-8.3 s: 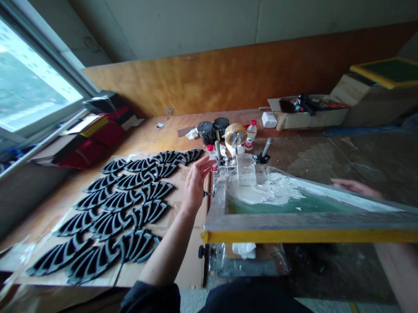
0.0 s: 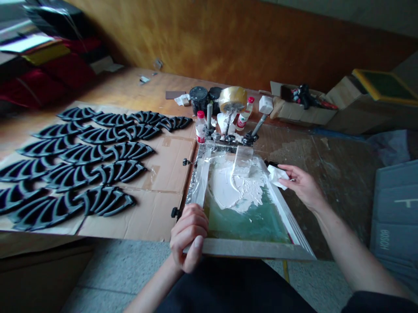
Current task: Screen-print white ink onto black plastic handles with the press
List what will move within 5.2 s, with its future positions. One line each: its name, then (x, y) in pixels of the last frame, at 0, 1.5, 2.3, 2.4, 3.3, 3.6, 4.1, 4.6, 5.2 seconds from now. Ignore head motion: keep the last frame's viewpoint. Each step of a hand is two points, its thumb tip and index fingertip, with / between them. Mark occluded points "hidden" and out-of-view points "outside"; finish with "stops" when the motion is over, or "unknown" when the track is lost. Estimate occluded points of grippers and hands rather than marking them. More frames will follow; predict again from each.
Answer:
crumpled white tissue: (278, 177) (223, 187) (224, 194) (225, 194) (223, 180) (220, 185) (222, 167) (216, 186) (288, 165)
right hand: (278, 180)/(277, 171) (224, 187)/(225, 191) (224, 189)/(223, 193) (226, 193)/(225, 197) (226, 177)/(220, 178) (225, 188)/(220, 192) (224, 174)/(226, 173) (224, 191)/(221, 191) (286, 172)/(286, 161)

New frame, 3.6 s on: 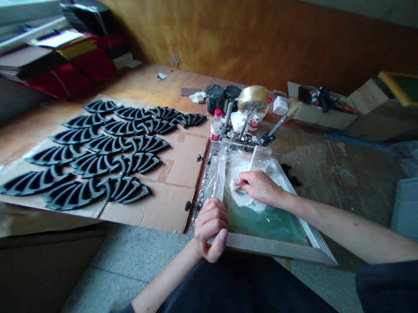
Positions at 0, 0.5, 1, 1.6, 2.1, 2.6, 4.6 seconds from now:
aluminium screen-printing frame with green mesh: (263, 204) (264, 205) (264, 205) (264, 204) (276, 205) (304, 165) (261, 153)
crumpled white tissue: (237, 183) (241, 165) (233, 184) (317, 167) (345, 186) (282, 204) hidden
left hand: (226, 233)/(227, 237) (227, 232)/(230, 238) (226, 232)/(229, 238) (226, 232)/(229, 237) (232, 227)/(236, 235) (229, 165)/(255, 154) unknown
right hand: (242, 186)/(238, 189) (242, 172)/(245, 171) (241, 189)/(239, 189) (316, 174)/(315, 163) (343, 193)/(350, 191) (288, 210)/(287, 205) (319, 300)/(295, 290)

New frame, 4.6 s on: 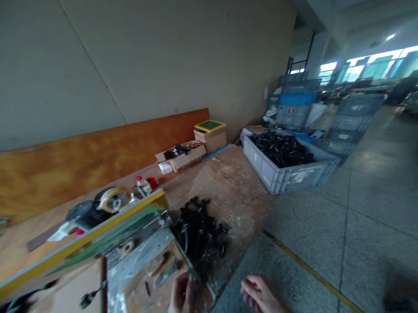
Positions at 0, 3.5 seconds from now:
grey crate of black plastic handles: (287, 162) (220, 159)
right hand: (240, 279)/(242, 295) (208, 146)/(207, 145)

